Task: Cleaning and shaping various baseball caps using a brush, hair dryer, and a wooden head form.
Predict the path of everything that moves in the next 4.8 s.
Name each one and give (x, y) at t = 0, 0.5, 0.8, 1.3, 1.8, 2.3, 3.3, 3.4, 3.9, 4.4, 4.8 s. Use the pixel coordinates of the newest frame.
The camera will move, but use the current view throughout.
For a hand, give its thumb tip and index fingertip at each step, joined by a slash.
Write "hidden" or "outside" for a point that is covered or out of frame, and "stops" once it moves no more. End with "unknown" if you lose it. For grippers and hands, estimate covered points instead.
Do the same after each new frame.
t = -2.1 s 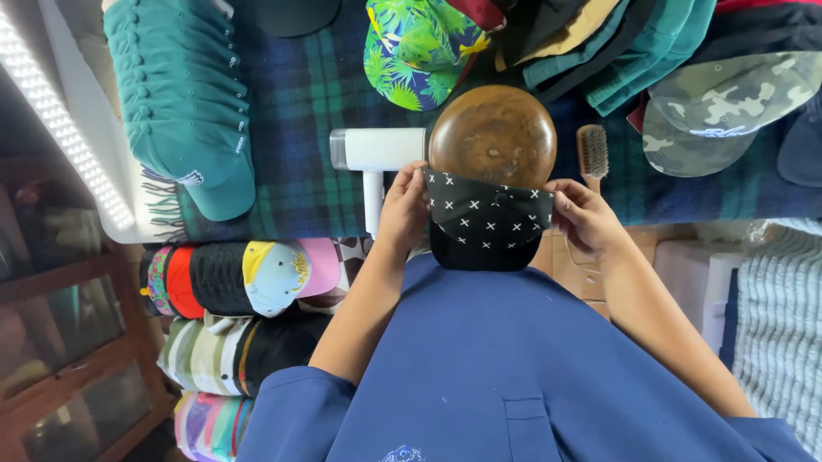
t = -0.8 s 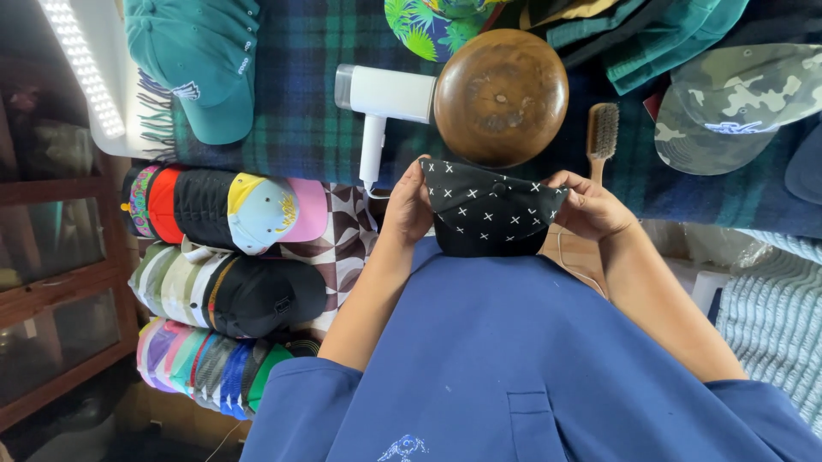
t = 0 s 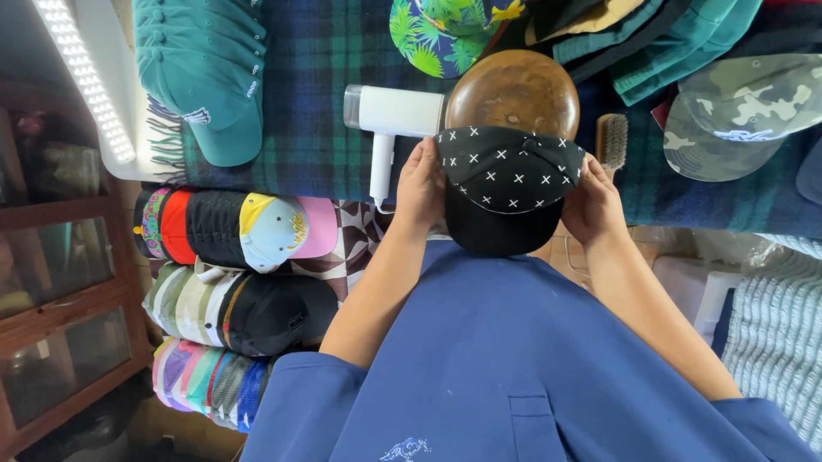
black baseball cap with white crosses: (506, 187) (476, 239) (441, 273) (455, 286) (504, 257) (515, 206) (500, 181) (500, 181) (504, 178) stops
left hand: (431, 138)/(443, 142) (420, 153)/(445, 143) (407, 153)/(442, 140) (420, 175)/(445, 161) (425, 187)/(452, 149) (449, 148)/(472, 154) (438, 135)/(449, 140) (437, 138)/(447, 140) (439, 127)/(446, 115) (450, 99)/(459, 80) (460, 74)/(478, 60)
right hand: (582, 165)/(573, 156) (560, 226)/(540, 239) (530, 337)/(503, 302) (536, 319)/(515, 321) (586, 257)/(581, 255) (613, 208)/(588, 209) (591, 126)/(578, 116) (589, 122)/(574, 107) (609, 105)/(577, 104) (601, 95)/(573, 92) (598, 91)/(572, 91)

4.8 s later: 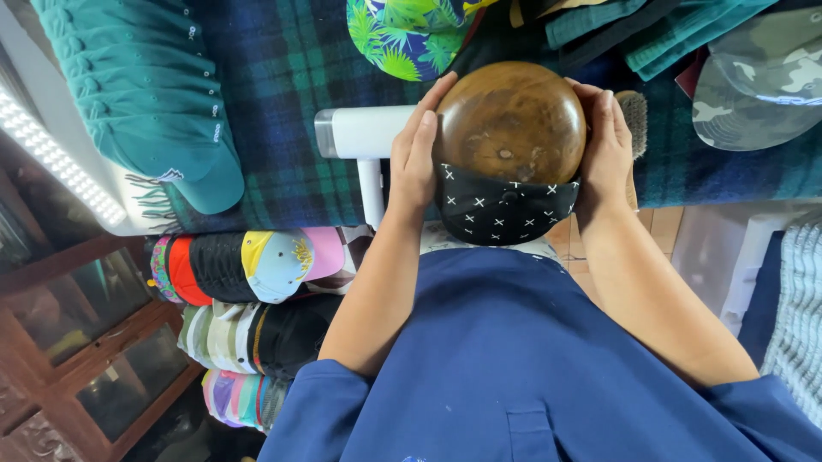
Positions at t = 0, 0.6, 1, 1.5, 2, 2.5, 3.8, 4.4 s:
black baseball cap with white crosses: (505, 208) (503, 199) (503, 199) (498, 202) (497, 210) (504, 205) (506, 205) (519, 257)
left hand: (430, 113)/(450, 81) (428, 94)/(454, 77) (405, 115)/(420, 121) (493, 162)/(419, 113) (469, 156)/(426, 115) (430, 132)/(442, 92) (379, 126)/(430, 110) (432, 217)/(478, 225)
right hand: (604, 92)/(572, 89) (603, 84)/(566, 80) (613, 91)/(580, 88) (503, 160)/(533, 107) (525, 155)/(532, 110) (595, 117)/(563, 79) (616, 82)/(578, 91) (583, 192)/(551, 208)

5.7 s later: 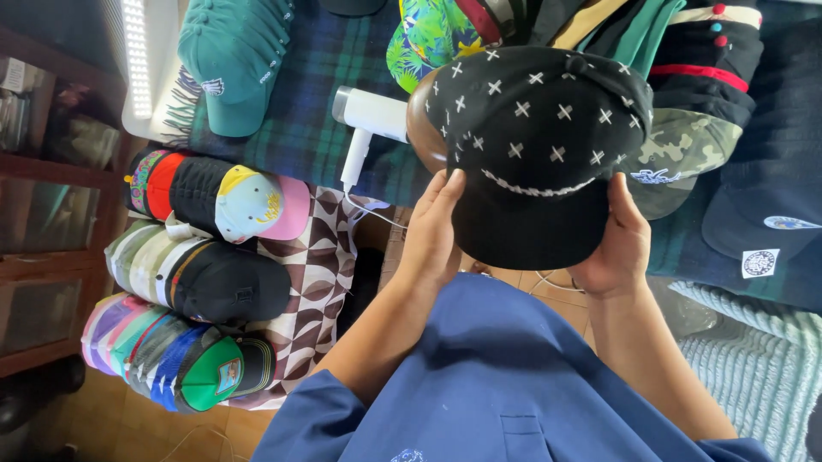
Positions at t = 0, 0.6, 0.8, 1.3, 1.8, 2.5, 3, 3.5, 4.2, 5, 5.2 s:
black baseball cap with white crosses: (537, 151) (546, 172) (550, 171) (512, 130) (402, 16) outside outside stops
green tropical leaf-print cap: (430, 38) (430, 38) (430, 38) (430, 38) (430, 38) (430, 38) (430, 38) (430, 38) outside outside (380, 14)
left hand: (460, 170)/(475, 170) (462, 169)/(500, 175) (472, 166)/(508, 178) (424, 127)/(461, 132) (357, 84)/(351, 68) (337, 8)/(325, 7) (347, 9)/outside (351, 11)/outside (406, 72)/(397, 47) outside (377, 17)/(378, 12)
right hand: (623, 171)/(585, 161) (625, 196)/(589, 194) (634, 196)/(595, 193) (588, 141)/(544, 136) (468, 19)/(445, 19) outside outside (357, 22)/(364, 9) outside outside (424, 5)/outside

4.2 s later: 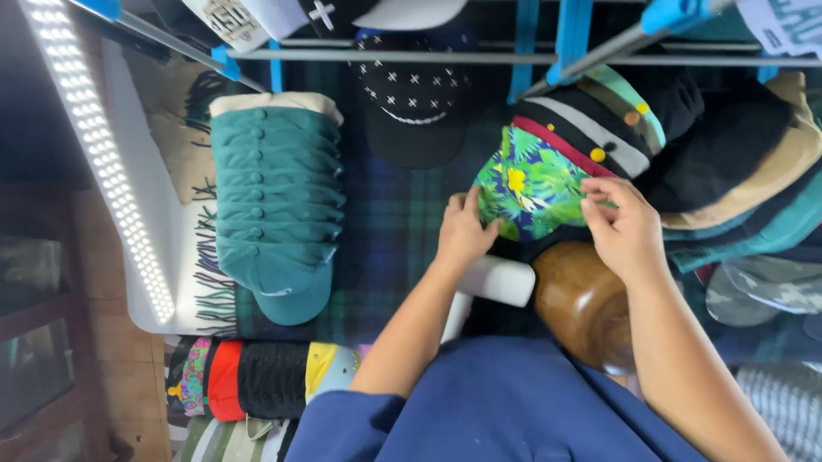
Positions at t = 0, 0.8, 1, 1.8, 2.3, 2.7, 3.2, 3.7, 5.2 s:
green tropical leaf-print cap: (537, 186) (570, 263) (644, 358) (623, 357) (592, 323) (600, 323) (600, 320) (598, 317) (605, 337)
left hand: (500, 224)/(476, 187) (508, 258)/(507, 242) (589, 320)/(580, 303) (571, 405)/(557, 395) (570, 391)/(539, 368) (569, 367)/(534, 334) (576, 368)/(543, 361) (581, 369)/(556, 364) (630, 308)/(636, 284)
right hand: (585, 201)/(585, 182) (734, 326)/(712, 280) (719, 382)/(681, 326) (716, 316)/(713, 298) (635, 265)/(624, 256) (633, 273)/(611, 269) (640, 253)/(598, 262) (687, 322)/(670, 290) (652, 317)/(659, 293)

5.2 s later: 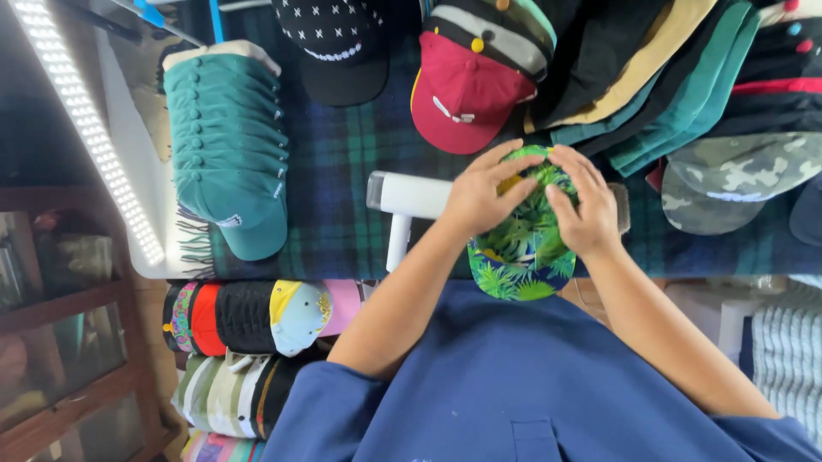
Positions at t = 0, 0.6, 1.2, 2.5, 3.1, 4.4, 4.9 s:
green tropical leaf-print cap: (523, 225) (522, 220) (525, 219) (517, 211) stops
left hand: (534, 185)/(536, 159) (495, 154)/(523, 147) (467, 243)/(462, 214) (473, 246)/(477, 241) (473, 251)/(484, 247) (469, 264)/(493, 260) (469, 267)/(495, 271)
right hand: (549, 186)/(549, 158) (565, 180)/(558, 156) (573, 245)/(566, 241) (571, 219)/(555, 219) (571, 225)/(556, 222) (567, 238)/(553, 238) (567, 249)/(554, 247)

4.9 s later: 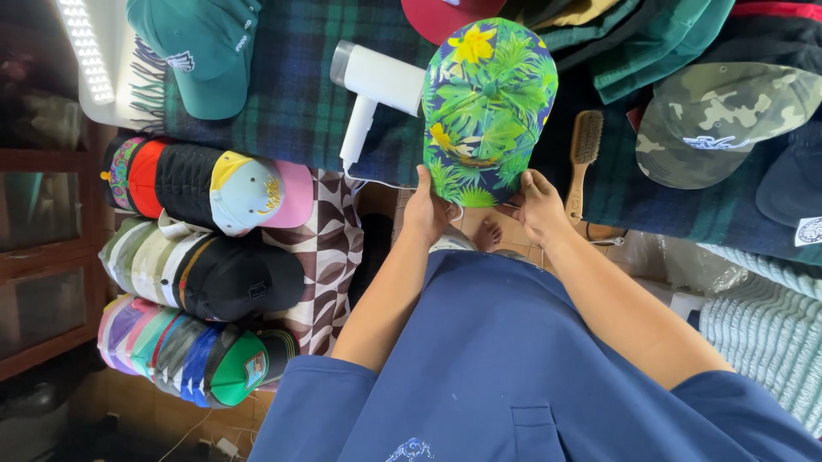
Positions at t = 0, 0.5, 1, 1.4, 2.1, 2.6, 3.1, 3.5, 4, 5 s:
wooden-handled brush: (582, 160) (582, 160) (582, 160) (582, 160) (582, 160) (582, 160) (582, 160) (582, 160) (578, 156) (560, 96)
left hand: (421, 164)/(448, 177) (422, 164)/(449, 177) (426, 164)/(450, 179) (409, 132)/(435, 139) (433, 113)/(441, 126) (423, 134)/(432, 147) (421, 143)/(430, 161) (419, 159)/(437, 182) (460, 199)/(452, 202) (442, 169)/(433, 166)
right hand: (527, 172)/(515, 169) (521, 179)/(508, 176) (519, 176)/(506, 175) (548, 149)/(530, 150) (540, 132)/(520, 140) (535, 145)/(530, 147) (534, 152)/(524, 156) (510, 193)/(505, 191) (568, 198)/(591, 172) (566, 125)/(569, 101)

